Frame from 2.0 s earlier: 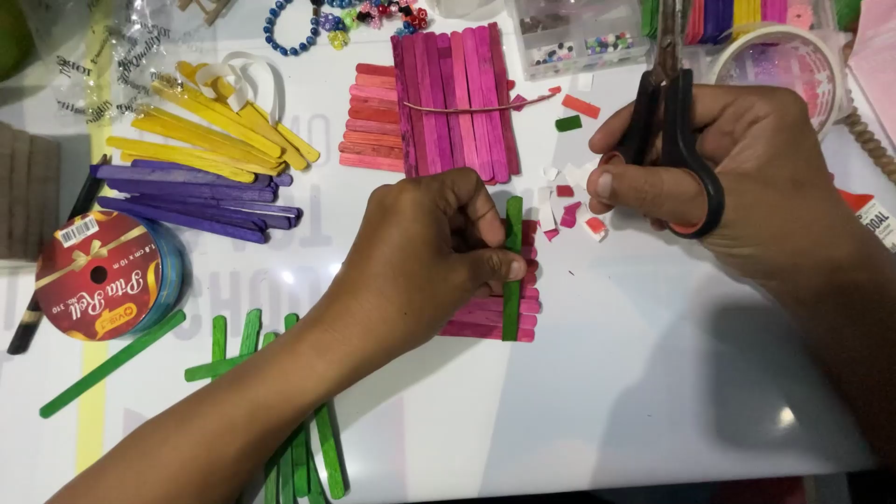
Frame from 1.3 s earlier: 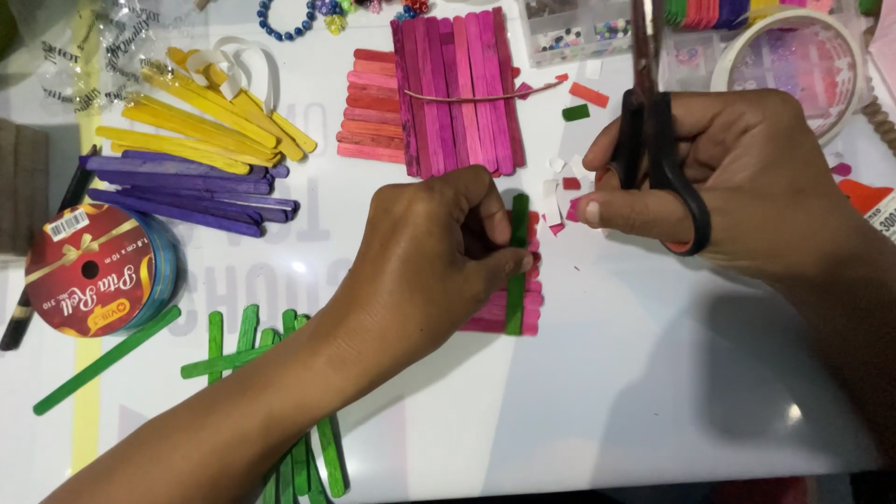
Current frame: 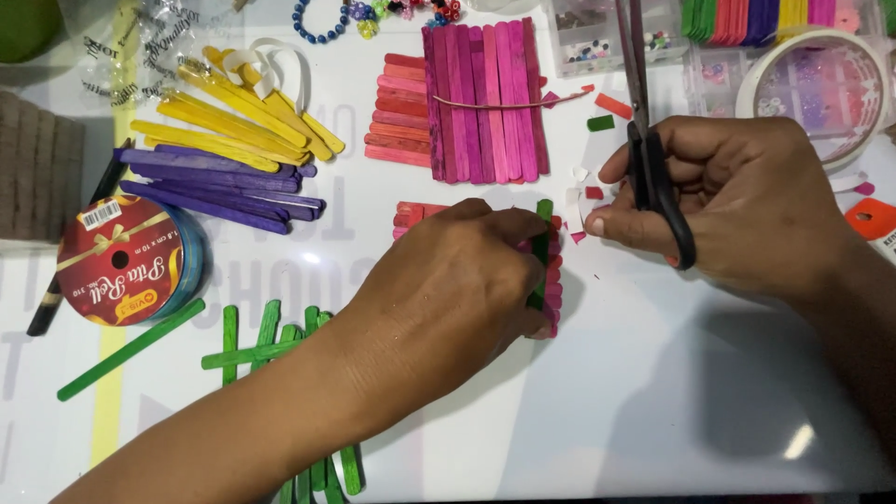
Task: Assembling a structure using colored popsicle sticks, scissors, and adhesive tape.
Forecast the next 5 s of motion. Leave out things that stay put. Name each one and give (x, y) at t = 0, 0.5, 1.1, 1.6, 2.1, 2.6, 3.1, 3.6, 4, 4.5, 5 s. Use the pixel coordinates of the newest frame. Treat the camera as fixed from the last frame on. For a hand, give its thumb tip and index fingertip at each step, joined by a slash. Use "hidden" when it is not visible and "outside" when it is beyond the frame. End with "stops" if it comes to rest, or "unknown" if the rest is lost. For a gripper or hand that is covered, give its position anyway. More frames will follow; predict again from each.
black-handled scissors: (643, 140) (627, 177) (693, 260) (680, 151) (636, 132) (658, 114) (635, 140) (625, 154) (611, 145) (700, 250) (689, 254)
left hand: (534, 316)/(518, 311) (536, 318)/(502, 305) (538, 311)/(502, 312) (507, 292)/(498, 317) (501, 290)/(514, 304) (511, 299)/(489, 320) (533, 305)/(499, 312) (503, 283)/(491, 312) (498, 284)/(500, 315) (483, 278)/(502, 308) (540, 285)/(503, 309)
right hand: (589, 231)/(606, 188) (616, 278)/(597, 213) (739, 343)/(732, 298) (677, 256)/(689, 208) (610, 234)/(613, 170) (606, 207)/(617, 144) (597, 231)/(603, 170) (594, 240)/(594, 182) (592, 242)/(588, 180) (743, 338)/(724, 281) (727, 338)/(729, 299)

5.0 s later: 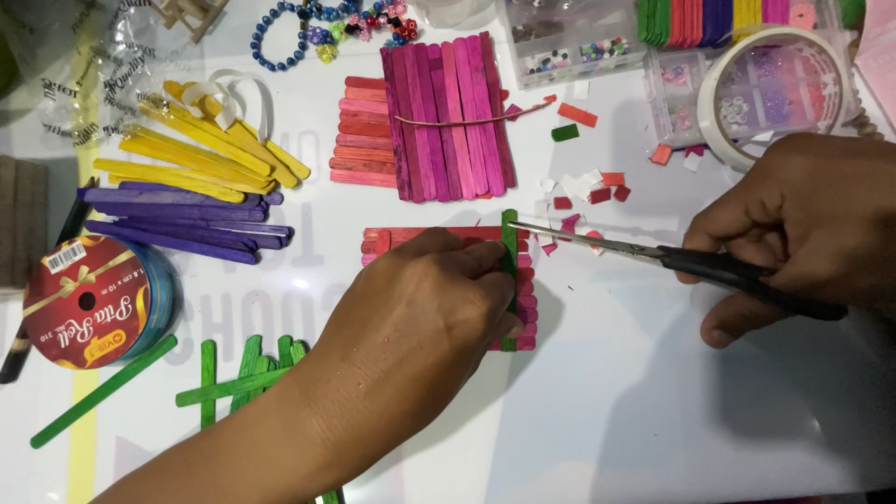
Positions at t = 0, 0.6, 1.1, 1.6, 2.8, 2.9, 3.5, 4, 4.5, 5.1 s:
black-handled scissors: (665, 256) (666, 261) (661, 259) (650, 227) (655, 191) (654, 190) (656, 190) (656, 188) (660, 213) (671, 185)
small green stick offcut: (564, 133) (564, 133) (564, 133) (564, 133) (564, 133) (564, 133) (564, 133) (564, 133) (529, 168) (528, 167)
small orange stick offcut: (577, 115) (577, 115) (577, 115) (577, 115) (543, 134) (543, 133) (543, 133) (543, 133) (535, 143) (534, 143)
left hand: (510, 300)/(474, 327) (500, 304)/(476, 318) (498, 296)/(468, 320) (472, 297)/(477, 327) (477, 327)/(484, 344) (477, 327)/(484, 344) (469, 326)/(480, 348) (477, 324)/(482, 346) (474, 320)/(472, 326) (486, 330)/(474, 326)
right hand: (708, 341)/(708, 300) (709, 346)/(709, 305) (704, 347)/(712, 308) (685, 317)/(677, 265) (676, 284)/(756, 239) (676, 285)/(754, 238) (677, 286)/(734, 223) (679, 283)/(741, 223) (699, 287)/(696, 226) (695, 286)/(737, 187)

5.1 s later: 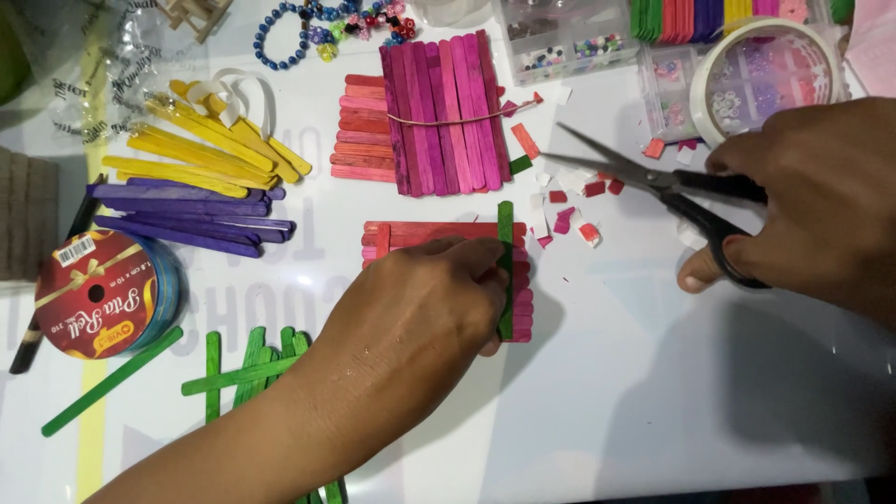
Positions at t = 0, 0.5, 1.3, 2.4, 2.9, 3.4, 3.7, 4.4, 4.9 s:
green popsicle stick: (505, 270) (502, 269) (498, 257) (507, 264) (507, 260) (519, 262) (522, 267) (494, 204) (489, 201)
black-handled scissors: (659, 182) (623, 184) (653, 244) stops
left hand: (478, 324)/(465, 320) (461, 300)/(459, 320) (442, 293)/(465, 320) (449, 296)/(479, 299) (444, 302)/(472, 313) (460, 297)/(478, 307) (473, 329)/(478, 305) (478, 208)/(494, 222) (467, 227)/(475, 233)
right hand: (684, 280)/(725, 183) (697, 265)/(707, 259) (509, 204)/(493, 209) (533, 209)/(522, 216) (533, 219)/(502, 222) (551, 221)/(530, 233) (554, 222)/(532, 218) (511, 200)/(542, 176) (511, 203)/(552, 186)

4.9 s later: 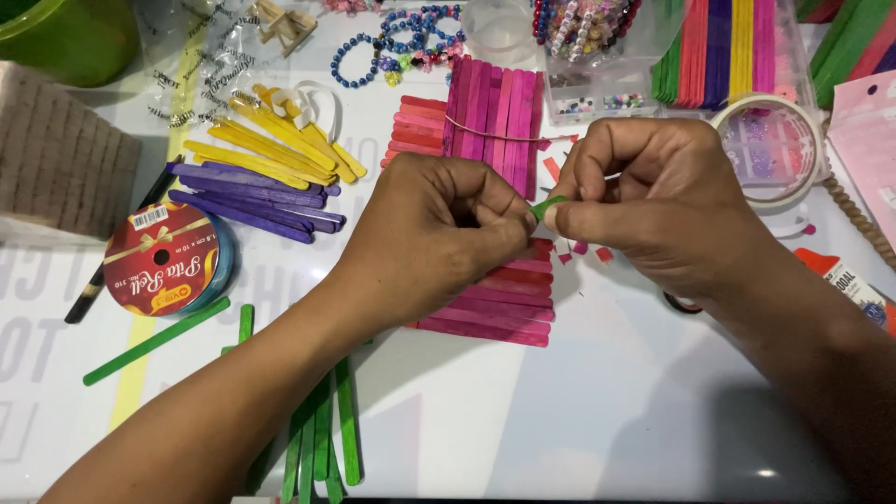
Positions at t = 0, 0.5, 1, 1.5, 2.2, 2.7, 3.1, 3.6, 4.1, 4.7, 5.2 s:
green popsicle stick: (538, 211) (533, 210) (542, 217) (547, 219) (550, 221) (563, 225) (581, 231) (598, 257) (601, 256) (604, 261) (543, 290)
black-handled scissors: (675, 300) (675, 300) (643, 220) (647, 229) (703, 265) (716, 232) (608, 300) (614, 308) (614, 312) (618, 316) (625, 329)
left hand: (518, 230)/(524, 237) (515, 229)/(520, 236) (521, 234)/(529, 245) (526, 236)/(531, 250) (525, 236)/(533, 247) (537, 239)/(555, 248) (563, 238)/(575, 247) (574, 267)/(581, 284) (588, 264)/(586, 276) (588, 270)/(591, 282) (606, 283)/(601, 305)
right hand: (553, 217)/(593, 205) (674, 287)/(701, 250) (695, 274)/(712, 205) (702, 273)/(693, 236) (763, 337)/(716, 261) (729, 349)/(667, 268) (592, 418)/(599, 300) (567, 409)/(606, 322) (572, 428)/(605, 324) (577, 428)/(627, 359) (572, 422)/(630, 373)

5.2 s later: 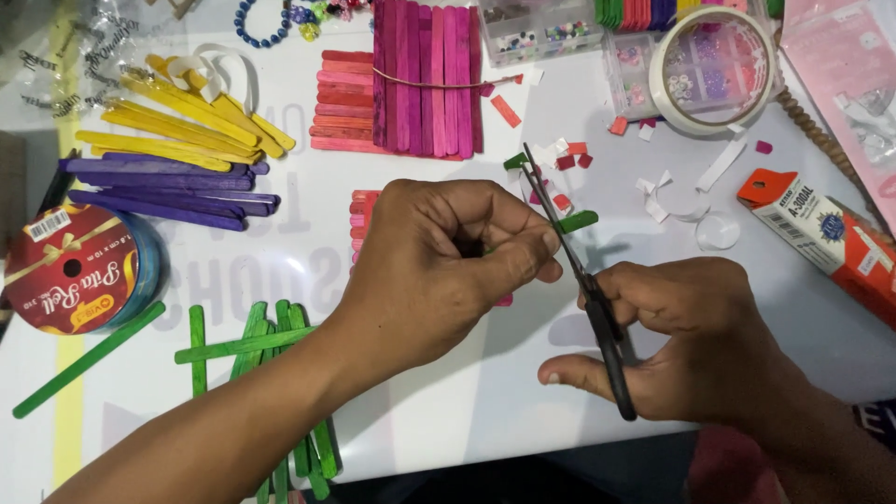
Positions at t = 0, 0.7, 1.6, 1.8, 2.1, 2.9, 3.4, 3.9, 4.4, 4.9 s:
green popsicle stick: (490, 252) (553, 219) (512, 257) (497, 197) (521, 117) (473, 137) (288, 18) (457, 171) (425, 125) (431, 198)
black-handled scissors: (584, 280) (605, 260) (604, 184) stops
white adhesive tape roll: (713, 70) (713, 70) (713, 70) (713, 70) (713, 70) (713, 70) (713, 70) (710, 72) outside (572, 147)
left hand: (554, 235)/(552, 259) (543, 218)/(555, 233) (489, 179)/(514, 176) (448, 136)/(463, 118) (417, 125)/(470, 88) (464, 144)/(469, 143) outside (459, 134)/(485, 124) (484, 137)/(473, 153) (530, 225)/(539, 215)
right hand: (543, 381)/(595, 323) (588, 371)/(597, 266) (641, 232)/(622, 233) (546, 247)/(528, 171) (549, 170)/(554, 140) (525, 197)/(515, 169) (701, 2)/(709, 7) (699, 146)/(709, 83) (694, 116)/(697, 79) (604, 265)/(671, 216)

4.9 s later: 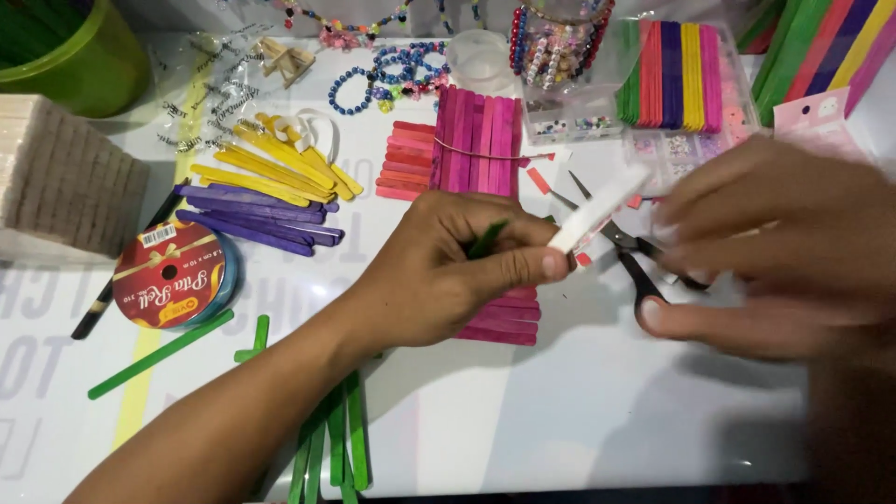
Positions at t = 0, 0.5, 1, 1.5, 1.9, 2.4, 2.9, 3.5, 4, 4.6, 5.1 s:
green popsicle stick: (486, 241) (476, 228) (464, 228) (475, 240) (472, 205) (508, 202) (523, 217) (539, 222) (541, 236) (543, 252) (548, 257)
white adhesive tape roll: (599, 213) (619, 224) (610, 197) (618, 241) (629, 241) (633, 237) (641, 267) (615, 285) (594, 300) (602, 304) (608, 304)
left hand: (563, 268)/(570, 262) (550, 234)/(545, 161) (555, 234)/(540, 222) (557, 240)/(545, 225) (450, 180)/(524, 197) (511, 197)/(531, 179) (523, 219)/(517, 189) (535, 241)/(543, 182) (562, 266)/(588, 230) (557, 267)/(569, 246) (560, 271)/(571, 250)
right hand: (620, 309)/(676, 274) (604, 267)/(625, 207) (561, 248)/(583, 210) (580, 228)/(586, 221) (608, 207)/(625, 205) (623, 205)/(633, 205) (580, 248)/(573, 237) (576, 270)/(579, 249) (572, 265)/(587, 266) (566, 273)/(575, 270) (564, 277)/(589, 294)

